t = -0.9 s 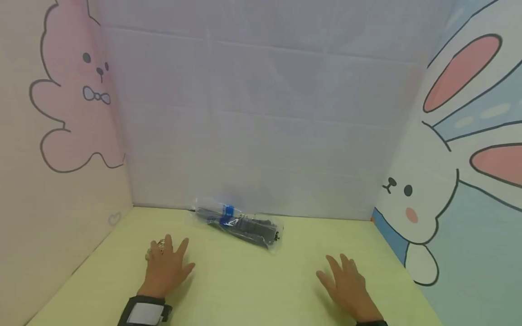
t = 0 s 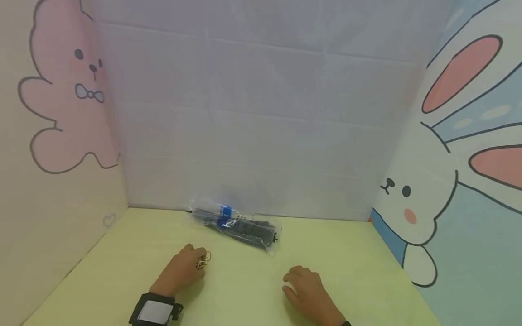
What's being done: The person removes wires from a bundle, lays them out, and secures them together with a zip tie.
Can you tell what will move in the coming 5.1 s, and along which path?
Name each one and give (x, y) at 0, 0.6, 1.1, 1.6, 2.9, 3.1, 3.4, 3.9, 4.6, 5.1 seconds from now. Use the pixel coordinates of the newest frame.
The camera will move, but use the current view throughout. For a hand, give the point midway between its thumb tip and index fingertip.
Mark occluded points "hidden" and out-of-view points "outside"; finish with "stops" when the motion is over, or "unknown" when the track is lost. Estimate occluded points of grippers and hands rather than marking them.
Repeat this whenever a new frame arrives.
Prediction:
tangled bundle of wires: (201, 262) (233, 280) (240, 286) (224, 278) (154, 268) (147, 268) (141, 268) (127, 268) stops
red wire: hidden hidden hidden (245, 281) (225, 270) (225, 273) (279, 273) (256, 276) (249, 265) (259, 268)
left hand: (203, 265) (235, 286) (246, 292) (228, 283) (153, 270) (139, 270) unknown
right hand: (284, 285) (245, 281) (248, 287) (258, 285) (296, 273) (307, 274) (311, 273) (265, 278) (305, 271) (326, 274)

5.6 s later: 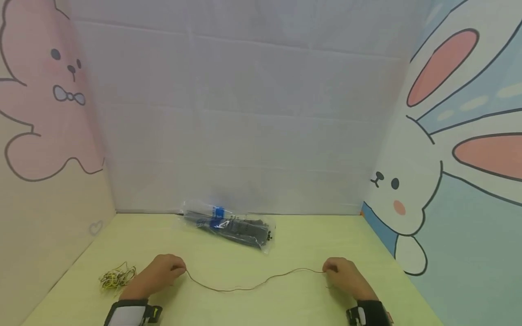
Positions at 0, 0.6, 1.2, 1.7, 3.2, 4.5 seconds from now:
red wire: (253, 287) (251, 289) (251, 288) (248, 273) (210, 268) (249, 288)
left hand: (185, 272) (186, 274) (189, 272) (180, 250) (176, 268) (183, 269)
right hand: (325, 272) (314, 276) (314, 277) (320, 262) (293, 270) (311, 268)

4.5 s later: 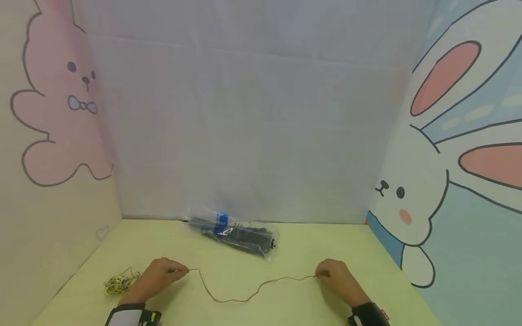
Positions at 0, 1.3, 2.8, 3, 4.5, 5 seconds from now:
tangled bundle of wires: (121, 283) (121, 283) (140, 271) (177, 256) (158, 263) (139, 276)
red wire: (251, 296) (257, 266) (186, 297) stops
white wire: hidden hidden hidden hidden (233, 247) (269, 248)
left hand: (186, 275) (184, 277) (147, 267) (182, 258) (160, 268) unknown
right hand: (314, 276) (325, 278) (239, 305) (232, 280) (271, 246) (303, 235)

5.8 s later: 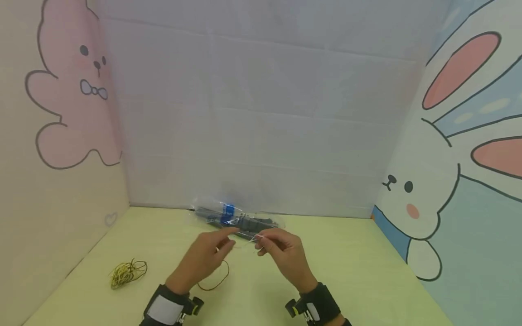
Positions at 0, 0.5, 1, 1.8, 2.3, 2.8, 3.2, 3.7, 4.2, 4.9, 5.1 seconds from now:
red wire: (219, 283) (219, 283) (219, 283) (219, 283) (219, 283) (219, 283) (219, 283) (219, 283) (215, 244) (248, 268) (252, 267)
white wire: (253, 238) (246, 247) (239, 248) (247, 255) (250, 270) (250, 255) (233, 250) hidden hidden (233, 257) (234, 256)
left hand: (233, 237) (237, 248) (213, 241) (187, 249) (182, 264) (188, 265) (197, 265) (206, 273) (211, 273) (205, 270) (205, 270)
right hand: (260, 240) (254, 255) (267, 260) (303, 260) (310, 272) (298, 266) (259, 262) (220, 262) (228, 253) (299, 260) (310, 260)

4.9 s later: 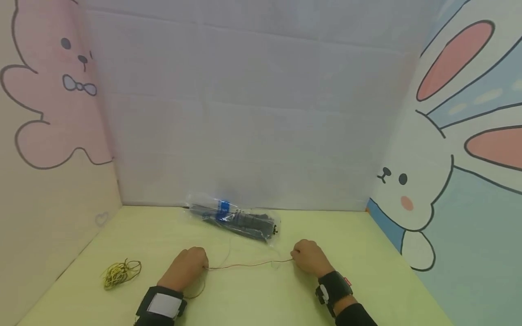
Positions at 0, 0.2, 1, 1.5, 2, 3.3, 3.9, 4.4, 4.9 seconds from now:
tangled bundle of wires: (121, 273) (121, 273) (121, 273) (121, 273) (121, 273) (121, 273) (154, 256) (179, 245) (219, 258)
red wire: (241, 265) (246, 264) (247, 274) (234, 274) (246, 263) (257, 260) stops
white wire: (228, 254) (229, 253) (235, 253) (229, 255) (242, 262) (265, 252) stops
left hand: (201, 267) (200, 268) (200, 265) (200, 266) (201, 267) (217, 258) unknown
right hand: (295, 256) (307, 255) (297, 248) (250, 285) (291, 265) (303, 258) (302, 254) (253, 258) (232, 260)

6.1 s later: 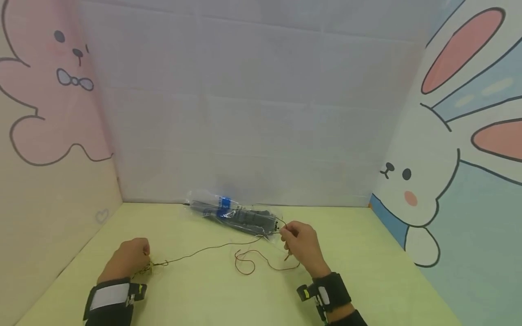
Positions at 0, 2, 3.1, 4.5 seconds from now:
tangled bundle of wires: (147, 268) (163, 267) (155, 253) (155, 253)
black wire: (224, 245) (275, 230) (277, 221) (286, 221)
left hand: (151, 256) (164, 258) (242, 235) (210, 229)
right hand: (279, 234) (335, 213) (286, 221) (367, 209)

